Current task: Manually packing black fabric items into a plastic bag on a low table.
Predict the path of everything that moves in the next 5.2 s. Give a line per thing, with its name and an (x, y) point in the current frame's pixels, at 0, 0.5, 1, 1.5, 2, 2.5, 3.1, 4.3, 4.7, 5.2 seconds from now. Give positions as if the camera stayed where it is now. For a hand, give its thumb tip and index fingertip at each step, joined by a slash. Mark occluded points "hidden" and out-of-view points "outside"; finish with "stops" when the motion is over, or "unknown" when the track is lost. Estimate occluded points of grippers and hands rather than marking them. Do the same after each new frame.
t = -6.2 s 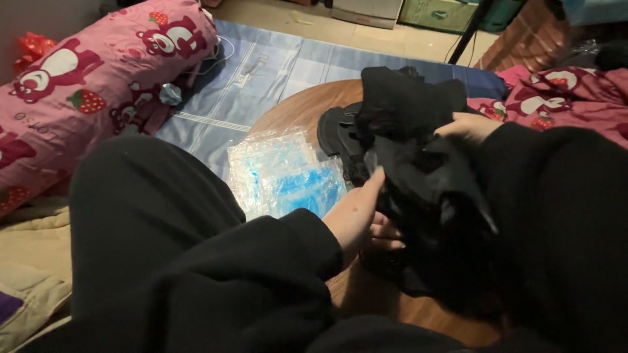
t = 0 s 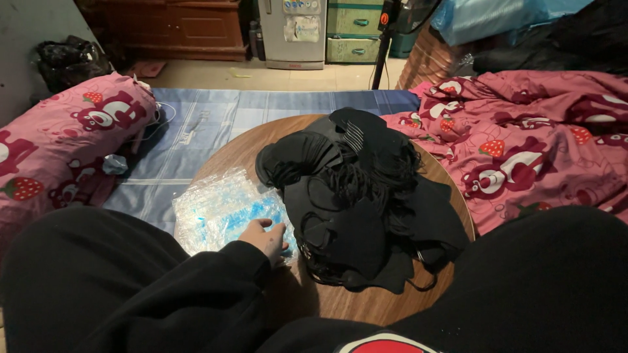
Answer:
stack of black masks: hidden hidden hidden (375, 168) (367, 174) (382, 162) (332, 219) (340, 208) (330, 211) (329, 213)
left hand: (282, 225)/(269, 226) (281, 222)/(267, 224) (283, 218)/(271, 217) (272, 206)/(270, 202) (275, 198)/(282, 191) (277, 186)/(288, 189) (331, 193)/(336, 216) (280, 190)/(286, 190) (316, 209)/(318, 208) (289, 177)/(312, 189)

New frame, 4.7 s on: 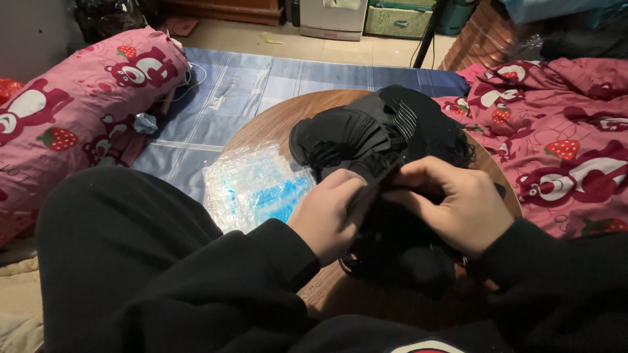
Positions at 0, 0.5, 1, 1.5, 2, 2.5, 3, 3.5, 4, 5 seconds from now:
stack of black masks: (383, 201) (380, 202) (383, 204) (383, 204) (384, 203) (369, 182) (377, 188) (366, 182) (363, 180) (358, 186)
black face mask: hidden hidden hidden hidden hidden hidden (483, 208) (514, 156) (444, 170) (388, 177)
left hand: (368, 197)/(369, 195) (343, 158)/(361, 174) (378, 181)/(392, 201) (378, 186)/(388, 210) (389, 190)/(387, 221) (342, 167)/(359, 186) (350, 172)/(361, 200) (340, 165)/(356, 187) (337, 162)/(354, 189) (334, 161)/(345, 177)
right hand: (394, 196)/(396, 179) (429, 151)/(437, 135) (397, 164)/(395, 146) (390, 173)/(386, 157) (389, 173)/(389, 164) (430, 189)/(440, 191) (478, 224)/(512, 207) (536, 138)/(555, 127) (457, 154)/(474, 155) (411, 170)/(420, 161)

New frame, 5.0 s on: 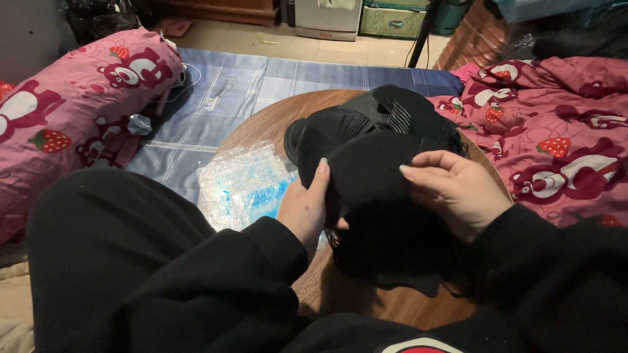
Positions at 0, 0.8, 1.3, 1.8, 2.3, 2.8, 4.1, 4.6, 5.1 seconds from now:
stack of black masks: (353, 186) (374, 199) (375, 204) (379, 223) (361, 190) (367, 196) (368, 202) (376, 205) (380, 213)
black face mask: (383, 176) (377, 197) (377, 203) hidden hidden hidden hidden hidden hidden
black face mask: hidden hidden hidden (438, 152) (438, 152) (441, 176) (390, 185) (379, 196) (382, 206)
left hand: (328, 161)/(340, 177) (382, 181)/(379, 207) (375, 187)/(370, 217) (378, 202)/(372, 231) (335, 164)/(357, 186) (352, 173)/(366, 211) (363, 178)/(377, 206) (374, 183)/(384, 207) (392, 197)/(384, 228)
right hand: (406, 169)/(415, 160) (386, 171)/(381, 156) (384, 176)/(382, 158) (363, 201)/(353, 167) (410, 193)/(408, 166) (447, 194)/(477, 170) (408, 158)/(416, 147) (383, 178)/(381, 152) (381, 181)/(374, 158)

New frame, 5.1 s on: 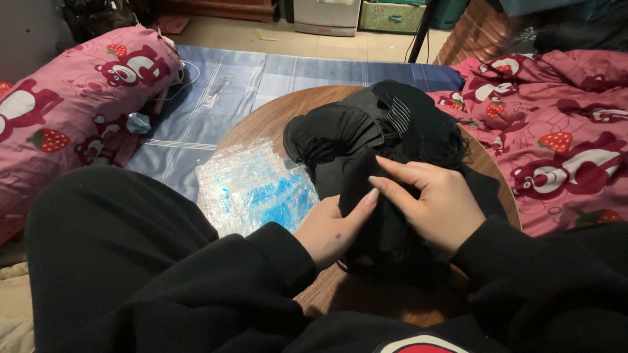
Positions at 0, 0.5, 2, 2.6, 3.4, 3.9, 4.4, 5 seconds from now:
stack of black masks: (381, 211) (378, 218) (367, 197) (371, 198) (378, 197) (376, 198) (378, 197) (371, 192)
small fanned stack of black masks: hidden hidden (419, 123) (415, 120) (428, 145) (426, 147) (416, 140) (416, 140)
black face mask: hidden hidden hidden hidden hidden hidden (426, 152) (446, 108)
left hand: (393, 195)/(384, 226) (366, 210)/(366, 214) (351, 169)/(375, 206) (364, 173)/(369, 201) (361, 173)/(378, 210) (367, 174)/(376, 205) (359, 176)/(370, 209) (352, 164)/(383, 194)
right hand: (381, 178)/(374, 156) (368, 179)/(374, 149) (440, 130)/(444, 146) (414, 133)/(435, 116) (455, 133)/(451, 133) (429, 154)/(452, 143) (422, 163)/(441, 153) (475, 90)/(484, 93)

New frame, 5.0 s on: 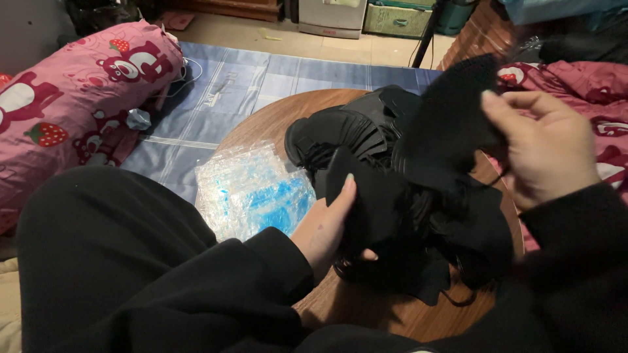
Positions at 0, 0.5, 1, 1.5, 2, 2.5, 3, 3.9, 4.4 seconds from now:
stack of black masks: (373, 201) (375, 202) (378, 209) (377, 224) (377, 226) (361, 193) (361, 202) (364, 206) (373, 206)
black face mask: (451, 118) (380, 197) (380, 206) hidden hidden hidden hidden hidden hidden
black face mask: hidden hidden hidden hidden hidden hidden (427, 158) (403, 165) (376, 201)
left hand: (354, 173)/(385, 202) (367, 175)/(388, 202) (376, 196)/(382, 219) (366, 216)/(370, 210) (365, 210)/(362, 219) (317, 150)/(326, 188) (347, 163)/(347, 202) (349, 168)/(379, 194) (373, 176)/(390, 207)
right hand: (482, 101)/(491, 104) (380, 180)/(378, 159) (379, 183)/(377, 166) (359, 183)/(362, 161) (356, 189)/(354, 164) (399, 175)/(399, 158) (418, 174)/(455, 145) (425, 145)/(445, 129) (376, 184)/(373, 160)

